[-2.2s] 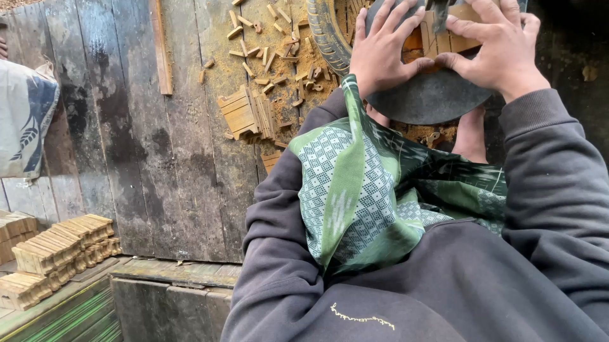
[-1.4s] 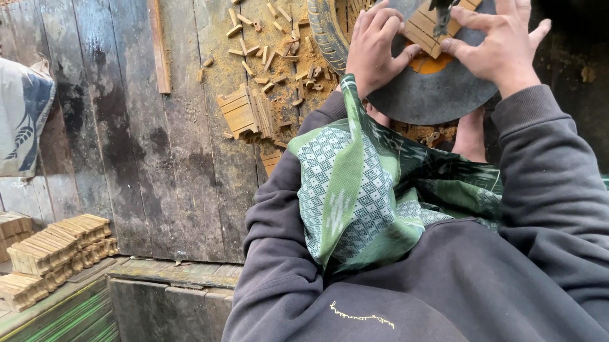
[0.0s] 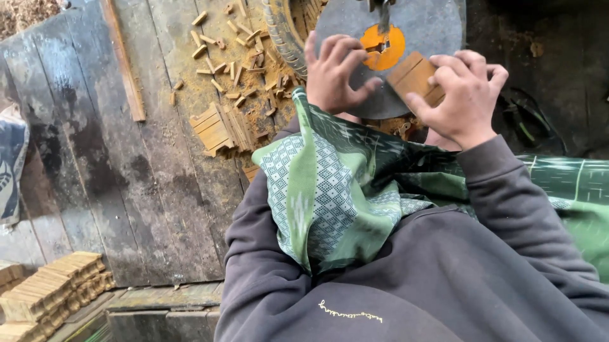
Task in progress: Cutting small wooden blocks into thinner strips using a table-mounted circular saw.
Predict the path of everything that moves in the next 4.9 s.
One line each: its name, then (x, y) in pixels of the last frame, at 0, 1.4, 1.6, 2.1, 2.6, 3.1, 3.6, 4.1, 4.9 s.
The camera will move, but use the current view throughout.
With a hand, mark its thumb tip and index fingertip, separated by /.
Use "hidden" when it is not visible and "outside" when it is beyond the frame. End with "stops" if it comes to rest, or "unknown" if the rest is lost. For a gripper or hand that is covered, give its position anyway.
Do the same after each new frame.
brown grooved wooden block: (419, 81) (387, 74) (386, 74) (389, 71) (389, 68) (391, 65) (398, 55) (401, 46) (402, 40)
left hand: (381, 81)/(367, 56) (370, 81)/(372, 60) (369, 81)/(371, 60) (372, 77)/(372, 56) (372, 76)/(372, 55) (363, 73)/(373, 52) (379, 76)/(380, 34) (388, 72)/(375, 37) (388, 65)/(374, 33)
right hand: (409, 95)/(434, 93) (376, 96)/(391, 68) (375, 95)/(390, 67) (376, 91)/(391, 63) (376, 89)/(391, 60) (380, 86)/(391, 59) (398, 79)/(396, 54) (393, 67)/(396, 42) (392, 60)/(395, 35)

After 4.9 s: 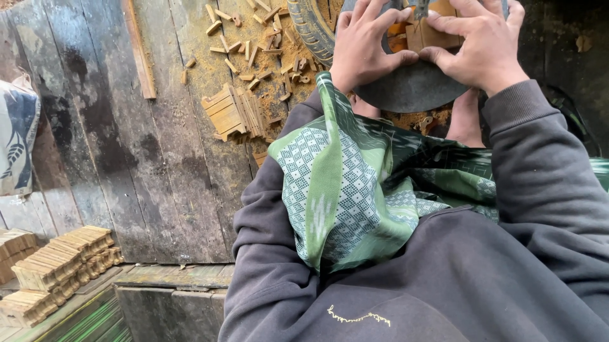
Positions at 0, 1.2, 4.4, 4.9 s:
brown grooved wooden block: (438, 28) (433, 22) (220, 99) (214, 109)
left hand: (418, 55)/(406, 18) (413, 47)/(405, 9) (235, 92)/(201, 84) (239, 97)/(193, 92)

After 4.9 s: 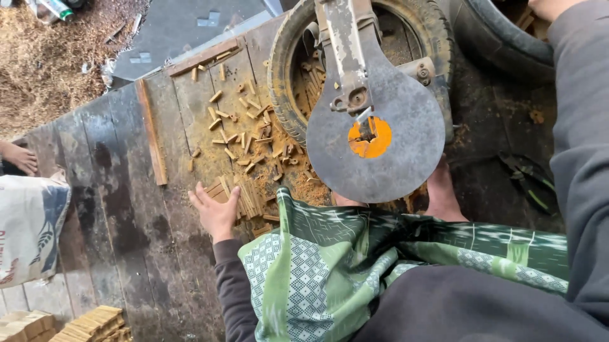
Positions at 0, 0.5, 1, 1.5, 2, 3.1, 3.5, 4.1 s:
light tan grooved wooden block: hidden hidden (384, 172) (377, 161) (373, 160) (373, 157) (374, 156) (378, 154)
left hand: (236, 185)/(197, 184) (318, 164)/(309, 145) (349, 149)/(344, 130) (357, 168)/(359, 145) (354, 166)/(357, 144) (353, 163)/(355, 141) (354, 163)/(356, 140) (352, 161)/(361, 142)

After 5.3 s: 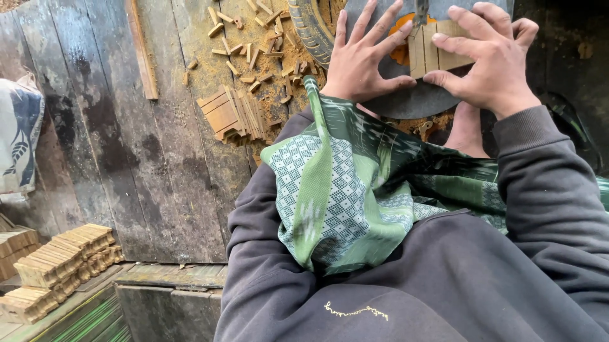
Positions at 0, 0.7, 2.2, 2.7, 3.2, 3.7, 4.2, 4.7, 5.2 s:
light tan grooved wooden block: (442, 48) (441, 42) (440, 34) (440, 32) (439, 29) (439, 23) (438, 20) (436, 13) (421, 10)
left hand: (416, 83)/(413, 22) (416, 79)/(411, 18) (416, 70)/(409, 8) (416, 70)/(409, 9) (416, 66)/(409, 5) (417, 61)/(407, 0) (416, 57)/outside (409, 53)/outside (408, 43)/(381, 26)
right hand: (425, 79)/(437, 44) (425, 75)/(436, 39) (424, 65)/(434, 29) (425, 64)/(435, 29) (425, 61)/(435, 26) (425, 57)/(433, 21) (423, 53)/(432, 18) (426, 39)/(434, 11) (425, 28)/(432, 14)

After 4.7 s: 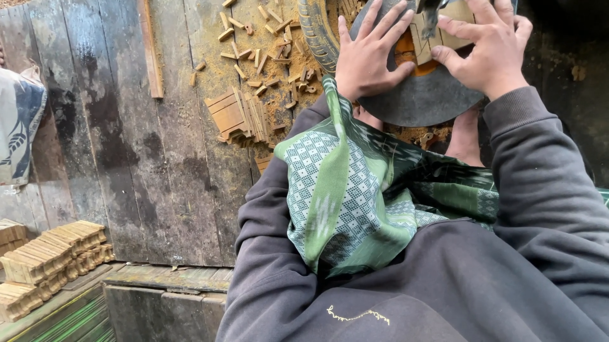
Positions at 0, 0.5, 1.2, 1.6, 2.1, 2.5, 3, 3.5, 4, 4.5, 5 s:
light tan grooved wooden block: (442, 28) (429, 24) (418, 20) (475, 7) (434, 93) (424, 87) (421, 84) (423, 79) (424, 75) (424, 73) (439, 65)
left hand: (415, 64)/(411, 10) (415, 54)/(390, 37) (404, 38)/(389, 11) (351, 31)/(349, 19) (405, 95)/(408, 65) (403, 92)/(413, 63) (403, 87)/(411, 60) (405, 84)/(411, 58) (406, 81)/(411, 55) (401, 81)/(410, 54) (415, 81)/(421, 35)
right hand: (433, 51)/(441, 26) (432, 41)/(439, 28) (447, 17)/(452, 17) (494, 6)/(503, 4) (411, 114)/(440, 82) (405, 113)/(428, 79) (404, 107)/(427, 77) (405, 101)/(427, 72) (406, 97)/(427, 70) (410, 97)/(427, 69) (431, 89)/(432, 58)

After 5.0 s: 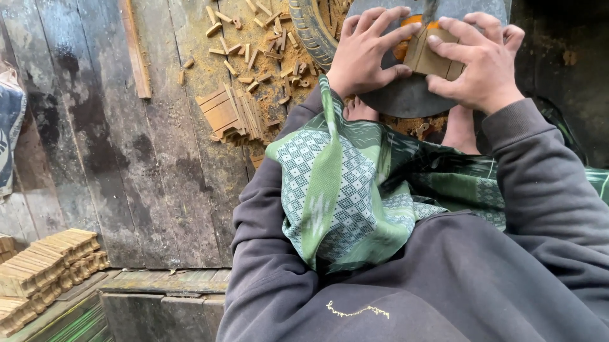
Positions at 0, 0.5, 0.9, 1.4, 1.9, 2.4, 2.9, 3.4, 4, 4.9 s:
light tan grooved wooden block: (437, 53) (439, 41) (438, 38) (438, 33) (437, 30) (437, 24) (434, 18) (414, 20) (412, 14) outside
left hand: (412, 70)/(419, 23) (419, 67)/(412, 25) (419, 63)/(414, 22) (419, 59)/(412, 18) (418, 56)/(411, 17) (418, 53)/(409, 15) (410, 48)/(404, 20) (408, 45)/(387, 38) (408, 40)/outside (335, 78)/(330, 64)
right hand: (430, 77)/(429, 45) (423, 68)/(431, 34) (425, 65)/(432, 31) (426, 61)/(432, 27) (425, 55)/(434, 27) (427, 50)/(436, 26) (429, 40)/(436, 19) (431, 29)/(439, 6) (434, 21)/(440, 2) outside

